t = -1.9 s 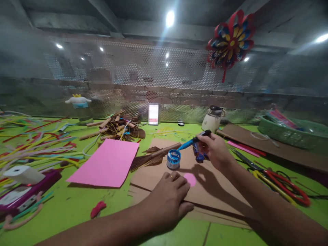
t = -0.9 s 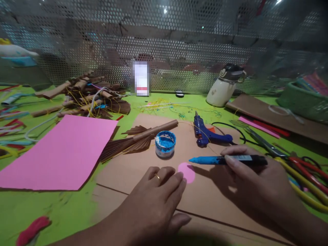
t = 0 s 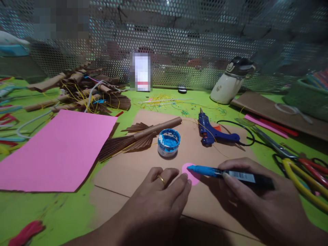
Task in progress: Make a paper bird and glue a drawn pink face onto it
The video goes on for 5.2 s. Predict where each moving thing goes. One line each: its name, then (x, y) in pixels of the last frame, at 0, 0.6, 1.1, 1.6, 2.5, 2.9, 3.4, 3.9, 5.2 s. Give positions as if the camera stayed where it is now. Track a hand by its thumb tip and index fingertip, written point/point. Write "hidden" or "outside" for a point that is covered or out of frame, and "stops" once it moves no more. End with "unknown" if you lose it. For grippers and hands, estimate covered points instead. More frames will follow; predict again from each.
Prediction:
black marker with blue painted tip: (230, 176) (230, 178) (229, 176) (230, 177) (230, 178) (233, 176) (243, 174) (238, 176) (235, 176)
left hand: (180, 199)/(191, 184) (181, 200)/(192, 183) (182, 201)/(191, 184) (184, 201)/(191, 183) (184, 201)/(192, 183) (184, 201)/(192, 183) (194, 216)/(191, 184) (191, 211)/(190, 184) (193, 214)/(191, 183)

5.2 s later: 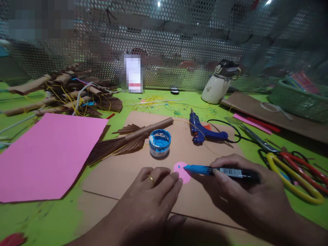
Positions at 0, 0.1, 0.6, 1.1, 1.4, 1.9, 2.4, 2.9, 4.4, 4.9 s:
black marker with blue painted tip: (221, 172) (221, 172) (223, 174) (222, 174) (224, 175) (223, 177) (223, 176) (223, 177) (186, 131) (176, 128)
left hand: (184, 212)/(182, 182) (183, 211)/(182, 182) (183, 211)/(182, 182) (183, 211)/(182, 182) (183, 212)/(182, 182) (177, 203)/(182, 182) (182, 210)/(182, 182) (183, 213)/(183, 183) (184, 224)/(185, 191) (185, 226)/(183, 191)
right hand: (213, 172)/(213, 175) (213, 171)/(213, 175) (214, 172)/(214, 175) (214, 174)/(213, 174) (215, 176)/(213, 177) (217, 178)/(213, 178) (217, 178)/(212, 178) (214, 178)/(212, 178) (184, 124)/(184, 128) (169, 127)/(174, 129)

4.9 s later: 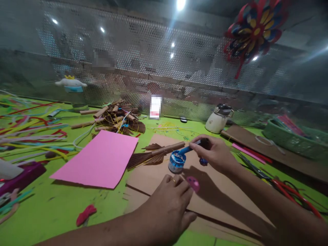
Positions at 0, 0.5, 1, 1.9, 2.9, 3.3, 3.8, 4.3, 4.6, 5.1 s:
black marker with blue painted tip: (193, 146) (217, 158) (221, 171) (222, 177) (221, 177) (222, 177) (224, 178) stops
right hand: (190, 145)/(191, 147) (221, 150)/(218, 156) (220, 168)/(220, 172) (222, 175)/(220, 178) (221, 176)/(219, 178) (221, 175)/(219, 178) (223, 177)/(222, 180) stops

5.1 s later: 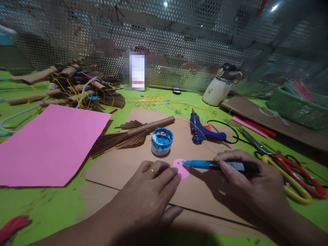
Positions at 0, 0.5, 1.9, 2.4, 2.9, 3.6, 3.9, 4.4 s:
black marker with blue painted tip: (221, 165) (221, 165) (196, 127) (221, 158) (218, 160) (214, 161) stops
left hand: (182, 206)/(182, 178) (181, 207)/(183, 180) (182, 213)/(184, 182) (182, 210)/(183, 183) stops
right hand: (221, 163)/(218, 166) (220, 164)/(217, 167) (193, 124)/(193, 128) (221, 153)/(220, 157) (218, 157)/(216, 158) (216, 159)/(215, 163) (215, 158)/(213, 161) (212, 158)/(213, 161)

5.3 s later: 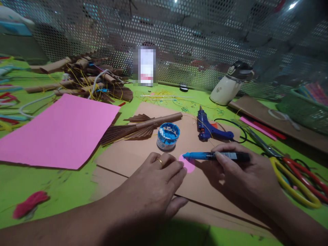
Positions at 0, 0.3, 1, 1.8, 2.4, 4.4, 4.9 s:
black marker with blue painted tip: (216, 156) (216, 156) (223, 156) (217, 158) (216, 157) (231, 128) (182, 123)
left hand: (187, 199)/(186, 173) (186, 199)/(186, 174) (186, 199)/(186, 173) (187, 199)/(186, 173) (186, 200)/(186, 173) (187, 204)/(186, 180) (187, 204)/(187, 179)
right hand: (216, 154)/(215, 157) (216, 156)/(214, 158) (222, 154)/(221, 156) (216, 157)/(215, 158) (215, 157)/(215, 159) (231, 122)/(229, 127) (175, 123)/(177, 126)

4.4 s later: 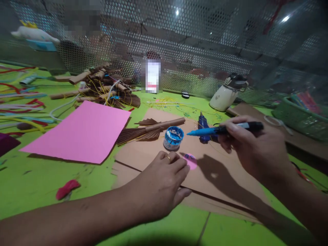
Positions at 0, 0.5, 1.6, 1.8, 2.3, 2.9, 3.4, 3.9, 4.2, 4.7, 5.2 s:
black marker with blue painted tip: (225, 130) (187, 126) (218, 156) (216, 155) (216, 156) (215, 156) (220, 156) (218, 158) (221, 157) stops
right hand: (225, 125)/(224, 129) (180, 126)/(182, 129) (218, 155)/(217, 156) (217, 153)/(215, 155) (216, 155)/(215, 157) (215, 155)/(214, 158) (219, 155)/(218, 157) (218, 156)/(216, 159) (221, 155)/(220, 158) stops

